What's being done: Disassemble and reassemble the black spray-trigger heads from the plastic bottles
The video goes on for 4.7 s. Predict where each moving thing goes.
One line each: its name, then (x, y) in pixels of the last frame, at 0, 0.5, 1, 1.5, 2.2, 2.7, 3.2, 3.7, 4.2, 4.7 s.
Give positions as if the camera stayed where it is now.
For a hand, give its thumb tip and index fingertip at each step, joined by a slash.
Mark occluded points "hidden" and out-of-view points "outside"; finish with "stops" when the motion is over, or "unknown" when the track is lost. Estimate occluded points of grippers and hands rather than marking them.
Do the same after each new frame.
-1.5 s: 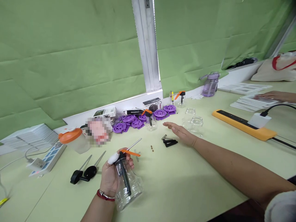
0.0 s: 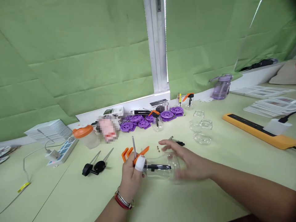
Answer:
clear plastic bottle: (166, 168) (184, 161) (206, 149) (222, 140) stops
black spray head with metal spout: (143, 166) (144, 169) (144, 167) (152, 176) (148, 153) (143, 166) (147, 162) stops
orange trigger lever: (144, 152) (143, 150) (144, 150) (155, 158) (151, 143) (151, 183) (154, 178) (158, 176) stops
black L-shaped pump tube: (161, 167) (161, 162) (162, 161) (167, 178) (160, 161) (165, 163) (163, 160) (161, 158) stops
left hand: (145, 158)/(145, 164) (143, 154)/(142, 164) (143, 154)/(143, 164) (151, 160)/(155, 170) (150, 161)/(145, 146) (151, 169)/(148, 159) (154, 163)/(153, 167) (154, 160)/(153, 168) stops
right hand: (173, 175)/(160, 151) (193, 164)/(182, 153) unknown

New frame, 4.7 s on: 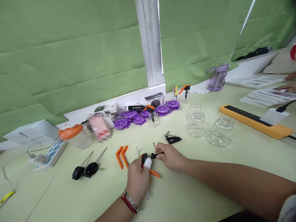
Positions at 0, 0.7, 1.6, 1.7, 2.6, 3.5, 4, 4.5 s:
black spray head with metal spout: (144, 159) (144, 159) (143, 158) (143, 159) (139, 171) (141, 175) stops
orange trigger lever: (154, 173) (154, 174) (153, 174) (153, 174) (143, 191) (142, 194) stops
black L-shaped pump tube: (157, 155) (157, 155) (158, 153) (158, 154) (165, 166) stops
pair of orange trigger levers: (122, 155) (122, 155) (122, 155) (122, 155) (122, 155) (118, 150) (122, 157) (134, 151)
left hand: (150, 158)/(149, 166) (149, 159)/(149, 166) (149, 159)/(148, 160) (149, 159)/(148, 159) (138, 174)/(132, 180) (125, 162)/(136, 156) (117, 161)/(119, 152) (133, 157)/(136, 150)
right hand: (158, 156)/(155, 154) (158, 156)/(155, 154) (160, 154)/(156, 149) (162, 154)/(158, 150) (174, 162)/(174, 168) (146, 153)/(148, 153) (141, 150)/(138, 151) (144, 153)/(141, 157)

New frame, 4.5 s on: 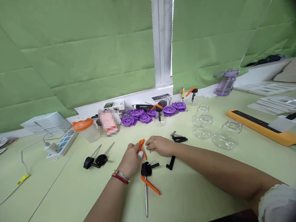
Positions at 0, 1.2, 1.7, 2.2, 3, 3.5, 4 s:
black spray head with metal spout: (147, 169) (147, 169) (147, 169) (147, 169) (150, 164) (153, 168) (155, 169)
orange trigger lever: (150, 184) (150, 184) (150, 184) (150, 184) (149, 186) (146, 172) (148, 172)
pair of orange trigger levers: (142, 147) (156, 142) stops
pair of black spray heads: (95, 161) (95, 161) (112, 152) (125, 150) (119, 153) stops
left hand: (141, 152)/(143, 146) (123, 139)/(119, 130) (115, 149)/(113, 144) (129, 149)/(125, 141) (157, 168)/(150, 151) (155, 176)/(154, 149) (156, 176)/(157, 155)
right hand: (151, 149)/(147, 153) (160, 147)/(156, 149) (162, 145)/(160, 149) (164, 145)/(160, 147) (157, 167)/(166, 170) (150, 151)/(152, 154) (152, 152)/(157, 156)

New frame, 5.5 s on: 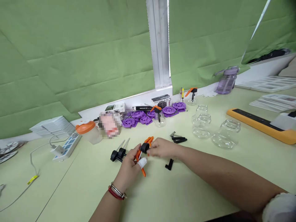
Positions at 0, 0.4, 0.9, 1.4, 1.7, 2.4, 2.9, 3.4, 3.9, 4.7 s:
black spray head with metal spout: (145, 148) (155, 126) (144, 137) (97, 154) (107, 158) (104, 159) stops
orange trigger lever: (142, 169) (141, 159) (142, 152) (142, 145) stops
black L-shaped pump tube: (170, 165) (170, 165) (170, 165) (170, 163) (170, 159) (164, 152) (169, 149) stops
left hand: (145, 158)/(142, 145) (138, 145)/(140, 144) (149, 140)/(146, 127) (101, 152)/(102, 152) (110, 152)/(110, 147) (158, 148)/(161, 155) (160, 156)/(161, 154) (157, 156)/(159, 154) (156, 160)/(158, 160) (157, 161)/(158, 161)
right hand: (148, 151)/(155, 154) (158, 127)/(163, 134) (153, 141)/(153, 146) (174, 163)/(172, 164) (174, 158)/(171, 159) (168, 152)/(165, 153) (173, 150)/(171, 149) (176, 151)/(174, 150) (167, 141)/(164, 144) (158, 145)/(157, 146)

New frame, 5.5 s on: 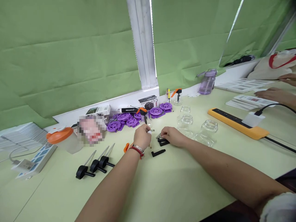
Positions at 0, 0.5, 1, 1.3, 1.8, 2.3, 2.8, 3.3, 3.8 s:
black spray head with metal spout: (82, 171) (82, 171) (82, 171) (82, 171) (90, 167) (88, 168) (81, 172) (71, 178) (71, 178)
small metal spring: (152, 131) (158, 133) (161, 136) stops
clear spray bottle with orange trigger: (145, 117) (145, 117) (145, 117) (145, 117) (145, 117) (145, 117) (143, 114) (131, 193) (135, 205)
left hand: (150, 134)/(151, 131) (155, 134)/(157, 132) (156, 135)/(161, 135) (136, 135)/(139, 133) (95, 158)/(95, 155) (95, 158)/(97, 156) (91, 153)/(91, 149) (126, 172)/(124, 156) (127, 169)/(132, 166)
right hand: (163, 136)/(162, 138) (164, 136)/(161, 137) (166, 133)/(163, 134) (164, 134)/(161, 135) (158, 151)/(162, 155) (149, 127)/(148, 116) (137, 114)/(140, 107) (131, 159)/(137, 159) (141, 143)/(150, 155)

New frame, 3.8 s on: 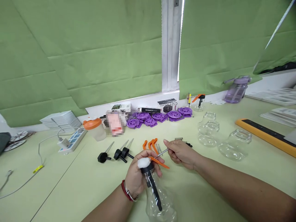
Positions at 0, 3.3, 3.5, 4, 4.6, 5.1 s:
clear spray bottle with orange trigger: (156, 194) (159, 177) (157, 175) (154, 174) stops
left hand: (152, 159)/(156, 157) (150, 143)/(150, 140) (164, 154)/(164, 153) (157, 150)/(156, 150) (156, 149)/(156, 149) (155, 149)/(155, 150)
right hand: (164, 140)/(171, 153) (171, 144)/(181, 150) (171, 142)/(179, 148) (169, 137)/(174, 145) (168, 139)/(172, 144) (169, 140)/(172, 143)

